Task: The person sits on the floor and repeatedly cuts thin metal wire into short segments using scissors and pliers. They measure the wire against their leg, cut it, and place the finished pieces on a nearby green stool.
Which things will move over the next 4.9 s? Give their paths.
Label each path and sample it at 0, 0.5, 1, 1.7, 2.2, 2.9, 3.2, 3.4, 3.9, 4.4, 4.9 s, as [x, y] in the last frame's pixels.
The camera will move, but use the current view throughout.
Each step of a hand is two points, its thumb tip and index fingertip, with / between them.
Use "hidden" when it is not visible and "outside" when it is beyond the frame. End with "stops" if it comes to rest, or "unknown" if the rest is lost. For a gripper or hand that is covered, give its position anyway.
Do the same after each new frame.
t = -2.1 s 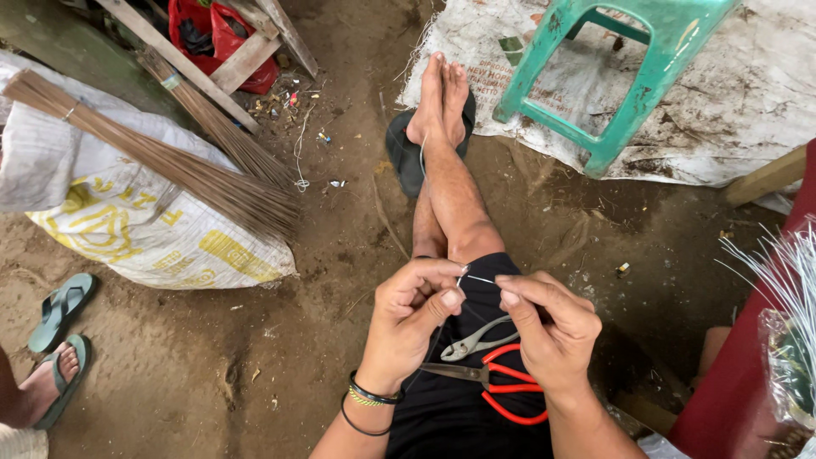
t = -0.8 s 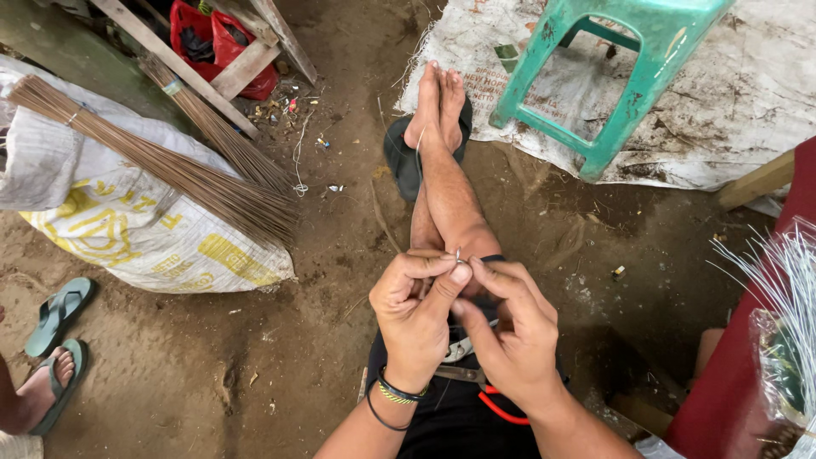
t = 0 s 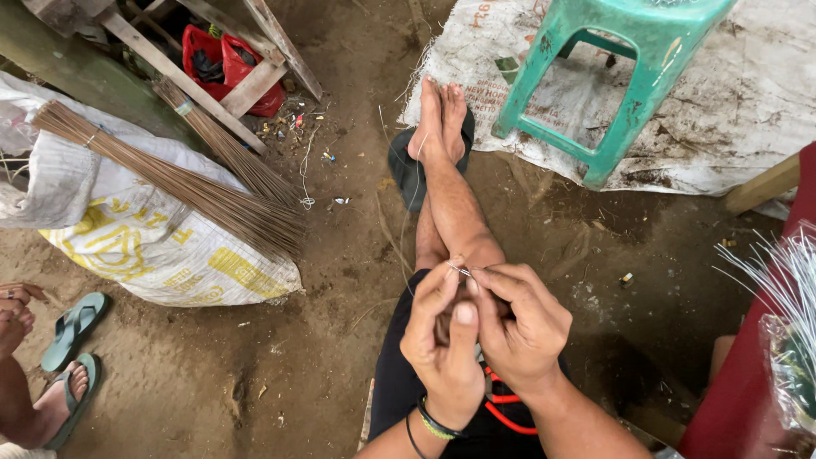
thin silver wire strands: [463, 272] [481, 290] [486, 295] [482, 300] [470, 308] [468, 331] [470, 329] [483, 323] [490, 323] [463, 319] [446, 295]
left hand: [465, 305]/[457, 275] [485, 323]/[484, 293] [475, 310]/[469, 276] [467, 294]/[455, 288] [474, 321]/[463, 305] [484, 338]/[475, 322] [490, 339]/[480, 323] [486, 332]/[475, 328] [473, 337]/[481, 322] [472, 329]/[458, 316] [462, 308]/[453, 305]
right hand: [480, 277]/[484, 269] [498, 296]/[502, 294] [498, 296]/[501, 294] [480, 301]/[489, 300] [478, 312]/[491, 315] [494, 328]/[496, 330] [497, 334]/[503, 335] [491, 331]/[508, 324] [506, 323]/[514, 324] [479, 317]/[484, 321] [467, 311]/[483, 311]

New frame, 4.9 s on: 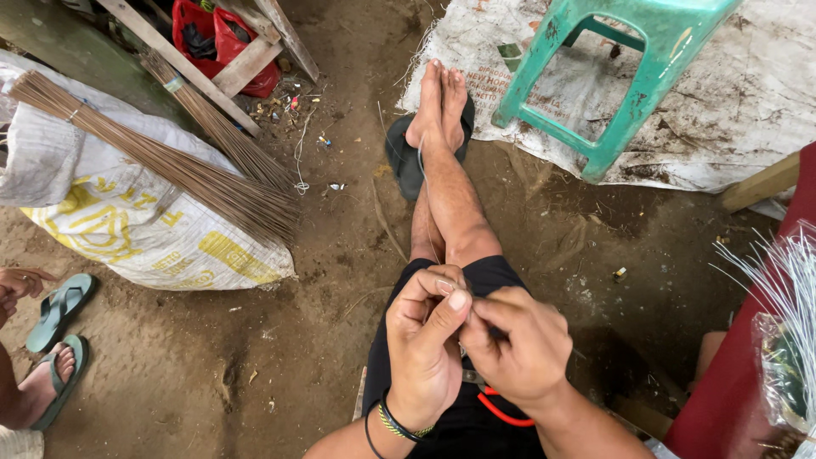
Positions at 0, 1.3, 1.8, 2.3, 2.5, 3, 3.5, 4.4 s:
grey metal pliers: [473, 348] [473, 348] [473, 348] [473, 348] [473, 348] [473, 348] [472, 338] [513, 311]
thin silver wire strands: [449, 286] [470, 307] [457, 294] [456, 279] [460, 277] [515, 205] [531, 230] [550, 273]
left hand: [465, 300]/[456, 296] [473, 312]/[467, 298] [456, 300]/[450, 295] [440, 291]/[439, 286] [450, 289]/[449, 292] [427, 262]/[430, 269] [439, 277]/[443, 282] [448, 296]/[453, 299]
right hand: [470, 302]/[486, 303] [491, 304]/[493, 306] [465, 305]/[469, 311] [476, 280]/[474, 267] [477, 276]/[471, 262] [487, 385]/[478, 358] [499, 386]/[468, 343] [529, 350]/[520, 319]

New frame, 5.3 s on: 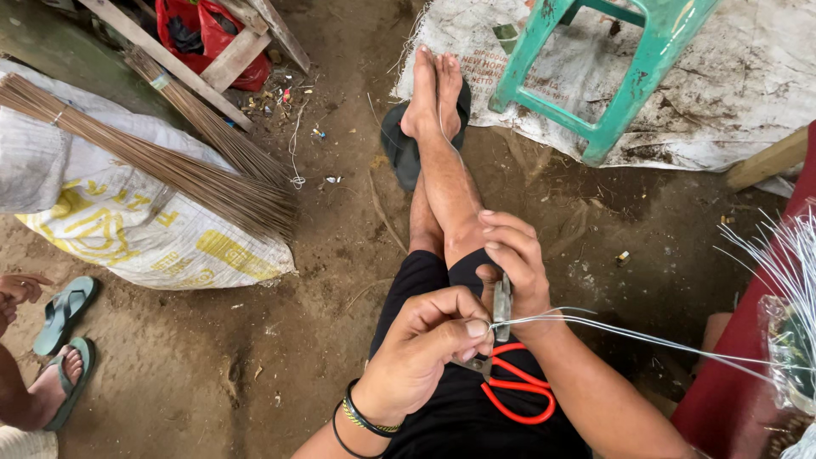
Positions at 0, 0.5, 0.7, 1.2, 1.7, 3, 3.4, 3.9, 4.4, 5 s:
grey metal pliers: [501, 306] [509, 301] [513, 302] [496, 303] [483, 305] [504, 307] [507, 315] stops
thin silver wire strands: [567, 319] [568, 324] [575, 318] [567, 278] [564, 268] [567, 282] [579, 291] [570, 285] [564, 280] [570, 278]
left hand: [475, 325]/[476, 337] [483, 330]/[481, 341] [491, 334]/[490, 342] [490, 330]/[484, 336] [477, 312]/[477, 319] [479, 316]/[488, 338] [489, 332]/[482, 346] [493, 336]/[491, 348] [495, 337]/[490, 348] [497, 336]/[498, 345]
right hand: [475, 264]/[493, 248] [481, 264]/[497, 252] [455, 273]/[494, 266] [456, 280]/[482, 288] [473, 301]/[472, 270] [470, 291]/[494, 281] [475, 292]/[490, 273] [477, 283]/[499, 272] [482, 275]/[501, 269] [479, 288]/[500, 278]

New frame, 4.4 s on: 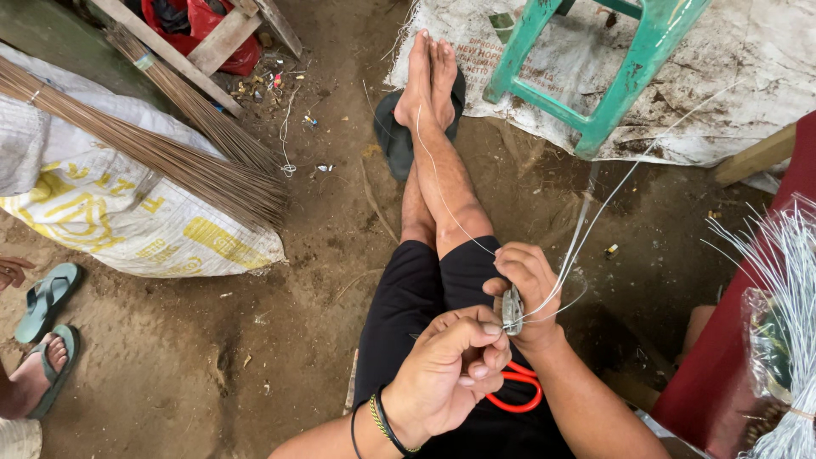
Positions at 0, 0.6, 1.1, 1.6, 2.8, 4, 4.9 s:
grey metal pliers: [511, 309] [509, 310] [501, 311] [492, 311] [493, 314] [489, 302] [482, 302]
thin silver wire strands: [564, 274] [569, 272] [547, 280] [525, 280] [526, 286] [502, 260] [504, 249]
left hand: [493, 330]/[488, 341] [494, 330]/[495, 338] [491, 329]/[486, 333] [485, 320]/[476, 320] [483, 324]/[479, 320] [460, 300]/[462, 306] [470, 307]/[467, 310]
right hand: [480, 268]/[500, 262] [477, 281]/[498, 271] [478, 296]/[485, 281] [464, 310]/[470, 296] [457, 319]/[465, 300] [464, 309]/[465, 316] [457, 307]/[466, 310]

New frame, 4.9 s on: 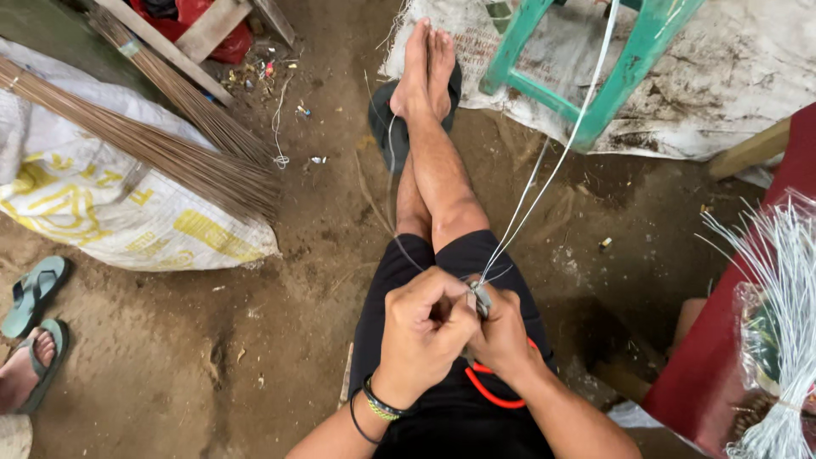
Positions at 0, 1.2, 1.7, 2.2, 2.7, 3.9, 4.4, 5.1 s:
grey metal pliers: [479, 298] [462, 384] stops
thin silver wire strands: [502, 246] [494, 283] [527, 257] [487, 258] [500, 265] [454, 247] [444, 269] [428, 255]
left hand: [468, 304]/[465, 307] [495, 289]/[486, 282] [526, 270]/[519, 259] [484, 265]/[504, 269] [488, 282]/[511, 281] [473, 277]/[474, 272] [418, 211]/[417, 211] [405, 162]/[402, 164]
right hand: [455, 304]/[464, 307] [489, 295]/[491, 283] [536, 255]/[540, 257] [504, 287]/[502, 276] [500, 309]/[503, 293] [485, 304]/[481, 310] [485, 348]/[483, 350] [470, 384]/[471, 382]

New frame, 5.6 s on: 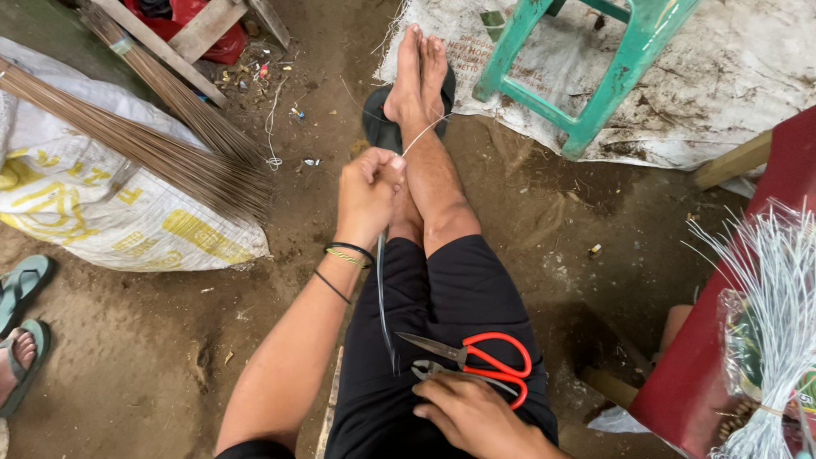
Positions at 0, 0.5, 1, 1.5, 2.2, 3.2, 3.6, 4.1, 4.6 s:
red-handled scissors: [468, 357] [476, 359] [505, 350] [499, 341] [497, 323] [468, 312] [466, 321] [463, 325] [456, 292]
grey metal pliers: [431, 371] [431, 371] [431, 371] [470, 356] [444, 332] stops
thin silver wire strands: [381, 255] [435, 196] [443, 228] [440, 223] [436, 239] [455, 278] [453, 284] [433, 299] [403, 262]
left hand: [400, 161]/[402, 167] [422, 210]/[423, 205] [429, 248]/[433, 244] [424, 244]/[428, 240] [426, 256]/[425, 257] [446, 293]/[441, 294] [435, 307]/[449, 278] [427, 299]/[447, 275] [400, 271]/[412, 236]
right hand: [424, 410]/[422, 388] [501, 399]/[483, 345] [508, 398]/[508, 331] [505, 389]/[510, 336] [513, 367]/[526, 309] [450, 338]/[449, 315] [458, 340]/[449, 315] [449, 338]/[443, 318] [463, 316]/[450, 273]

